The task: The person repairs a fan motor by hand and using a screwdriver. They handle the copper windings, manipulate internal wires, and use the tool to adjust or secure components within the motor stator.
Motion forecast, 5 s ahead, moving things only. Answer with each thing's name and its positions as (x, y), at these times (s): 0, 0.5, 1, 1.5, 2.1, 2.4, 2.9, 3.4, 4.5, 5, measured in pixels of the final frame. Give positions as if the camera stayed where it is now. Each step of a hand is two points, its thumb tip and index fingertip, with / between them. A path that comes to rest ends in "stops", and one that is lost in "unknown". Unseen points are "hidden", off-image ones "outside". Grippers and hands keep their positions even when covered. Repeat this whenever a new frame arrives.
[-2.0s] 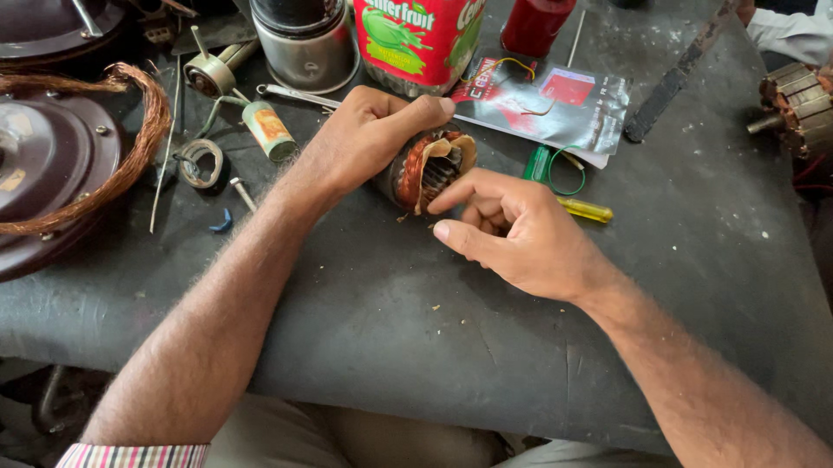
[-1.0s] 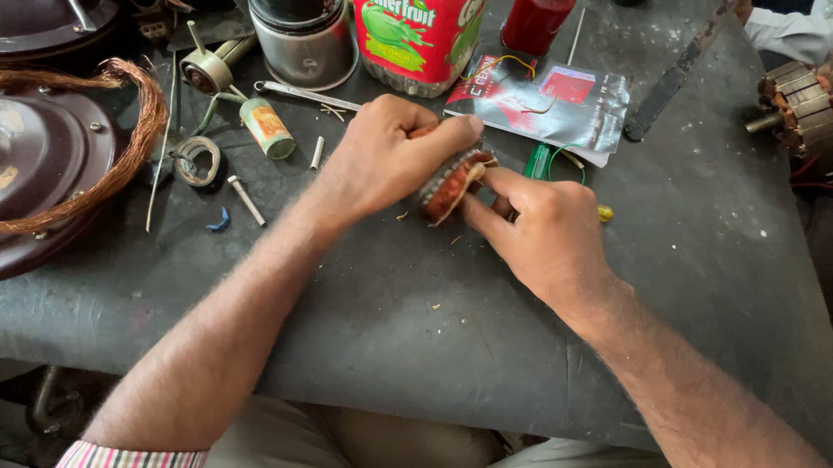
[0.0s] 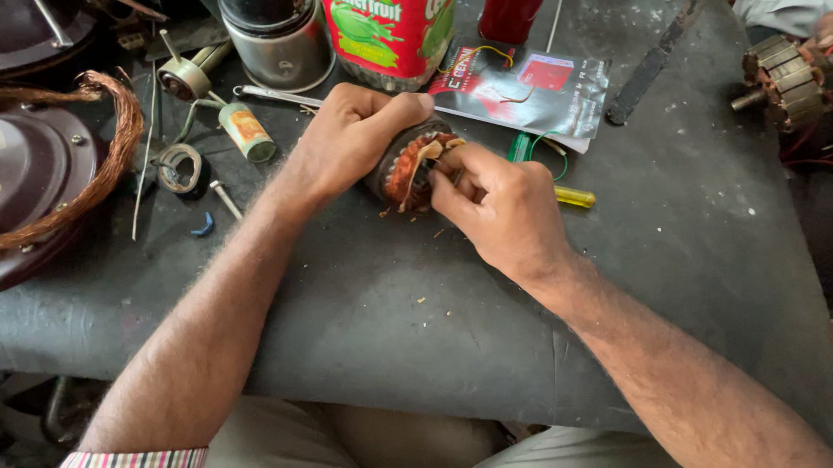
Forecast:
yellow-handled screwdriver: (566, 195) (566, 195) (566, 195) (566, 195) (566, 195) (526, 188) (521, 204) (528, 171) (525, 186) (531, 175)
left hand: (424, 101)/(405, 156) (424, 102)/(411, 145) (419, 98)/(411, 147) (422, 97)/(415, 149) (432, 118)/(415, 141) (428, 112)/(403, 146) (411, 87)/(403, 138) (418, 92)/(398, 140) (436, 107)/(431, 148) (437, 106)/(422, 157)
right hand: (439, 180)/(450, 167) (435, 188)/(448, 181) (437, 197)/(427, 180) (435, 219)/(425, 166) (494, 164)/(493, 165) (521, 197)/(531, 159) (502, 228)/(520, 205) (522, 181)/(524, 156) (499, 190)/(493, 172) (500, 182)/(491, 164)

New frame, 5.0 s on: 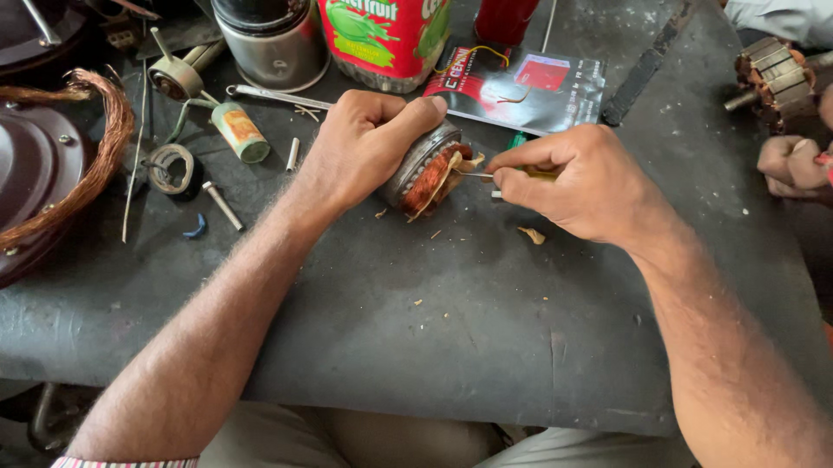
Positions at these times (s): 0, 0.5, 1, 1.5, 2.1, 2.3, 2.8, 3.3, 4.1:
yellow-handled screwdriver: (531, 174) (518, 187) (516, 180) (513, 185) (534, 168) (512, 181) (505, 187) (526, 181) (524, 183)
right hand: (500, 180)/(490, 163) (506, 192)/(496, 174) (493, 187)/(480, 180) (487, 189)/(473, 182) (506, 177)/(494, 167) (489, 181)/(484, 161) (473, 183)/(469, 177) (498, 181)/(493, 172) (498, 185)/(490, 172)

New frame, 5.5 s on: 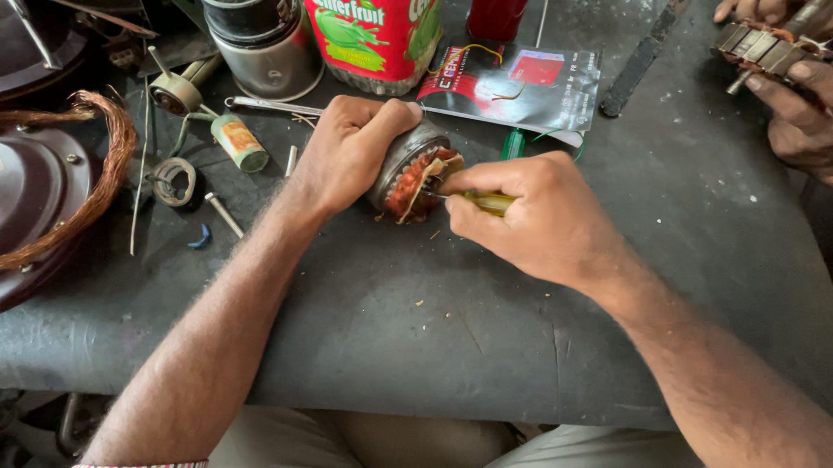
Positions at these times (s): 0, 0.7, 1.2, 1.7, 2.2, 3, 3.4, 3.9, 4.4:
yellow-handled screwdriver: (483, 202) (497, 188) (526, 176) (508, 184) (489, 195) (496, 181) (496, 187) (519, 190) (498, 200)
left hand: (411, 108)/(400, 154) (409, 105)/(410, 146) (407, 110)/(410, 131) (407, 107)/(414, 144) (406, 107)/(410, 140) (404, 99)/(402, 145) (409, 101)/(396, 145) (401, 101)/(394, 152) (406, 102)/(401, 151)
right hand: (453, 206)/(447, 185) (468, 194)/(470, 179) (489, 183)/(488, 175) (476, 177)/(473, 190) (452, 194)/(447, 195) (458, 177)/(447, 184) (453, 177)/(449, 171) (489, 190)/(492, 187) (468, 193)/(474, 190)

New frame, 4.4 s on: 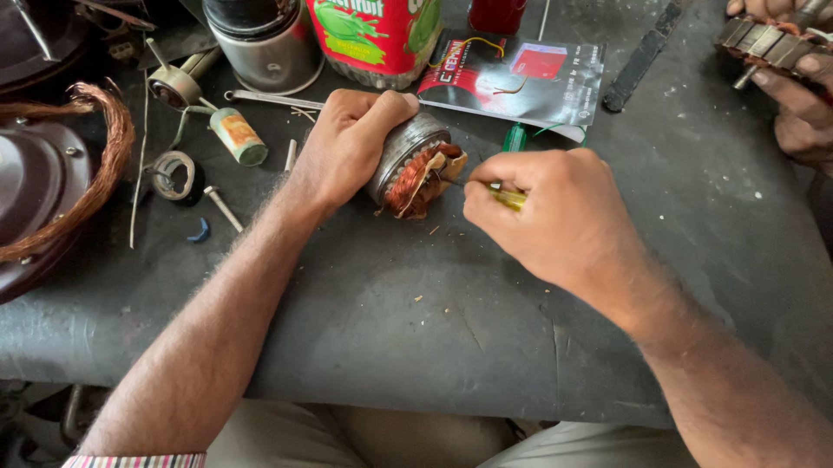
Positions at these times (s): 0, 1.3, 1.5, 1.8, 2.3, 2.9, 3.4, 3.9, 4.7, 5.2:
yellow-handled screwdriver: (502, 196) (495, 206) (497, 200) (513, 182) (498, 185) (525, 177) (511, 188) (490, 196) (540, 141) (633, 75)
left hand: (410, 96)/(405, 147) (422, 111)/(402, 137) (423, 111)/(403, 139) (412, 100)/(394, 141) (406, 101)/(391, 141) (403, 90)/(387, 150) (403, 90)/(396, 142) (400, 91)/(394, 132) (388, 89)/(392, 140) (409, 104)/(367, 157)
right hand: (472, 189)/(478, 186) (469, 197)/(492, 208) (473, 192)/(485, 195) (487, 178)/(481, 182) (482, 178)/(471, 188) (482, 184)/(480, 186) (469, 182)/(472, 177) (447, 184)/(446, 175) (531, 171)/(523, 130) (622, 91)/(636, 51)

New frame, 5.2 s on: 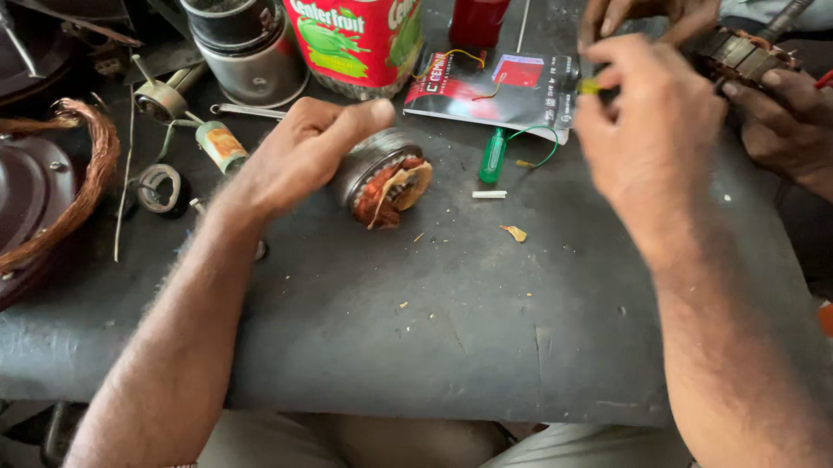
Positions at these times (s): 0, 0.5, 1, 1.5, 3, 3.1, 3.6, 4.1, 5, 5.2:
motor stator with copper windings: (381, 177) (390, 161) (409, 157) (408, 162) (406, 154) (406, 153) (412, 149) stops
yellow-handled screwdriver: (592, 86) (638, 39) hidden hidden hidden hidden hidden hidden hidden hidden
left hand: (386, 115)/(347, 166) (386, 144)/(401, 141) (407, 148)/(406, 134) (411, 159)/(404, 140) (402, 148)/(403, 135) (398, 144)/(403, 128) (402, 145)/(402, 124) (404, 137)/(408, 128) (403, 129)/(380, 140) (402, 126)/(389, 132)
right hand: (586, 100)/(596, 64) (402, 219)/(410, 190) (415, 181)/(426, 175) (413, 205)/(424, 193) (427, 188)/(421, 198) (445, 167)/(431, 180) (441, 173)/(437, 169) (414, 197)/(397, 175) (418, 196)/(404, 191) (414, 193)/(406, 178)

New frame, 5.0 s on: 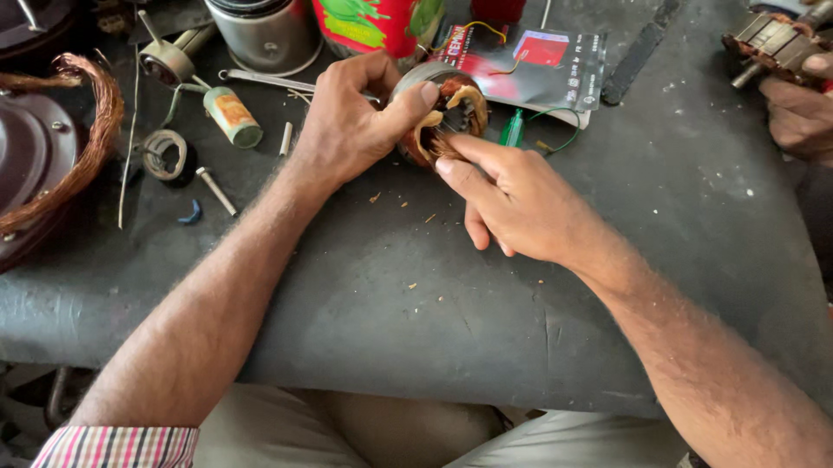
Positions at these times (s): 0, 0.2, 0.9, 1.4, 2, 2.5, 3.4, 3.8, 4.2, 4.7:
motor stator with copper windings: (437, 116) (441, 112) (438, 112) (438, 112) (435, 111) (428, 119) (441, 141) (435, 167) (436, 165) (426, 180)
left hand: (429, 93)/(401, 105) (429, 90)/(413, 97) (429, 102)/(413, 109) (428, 100)/(405, 101) (439, 106)/(415, 96) (417, 122)/(403, 92) (396, 103)/(431, 86) (387, 158)/(406, 119) (401, 244)/(387, 169) (394, 214)/(392, 194)
right hand: (444, 165)/(426, 160) (440, 161)/(430, 146) (451, 164)/(432, 159) (459, 168)/(459, 143) (443, 187)/(459, 181) (472, 183)/(474, 167) (456, 144)/(476, 103) (459, 152)/(454, 104) (450, 145)/(460, 105) (431, 197)/(439, 102)

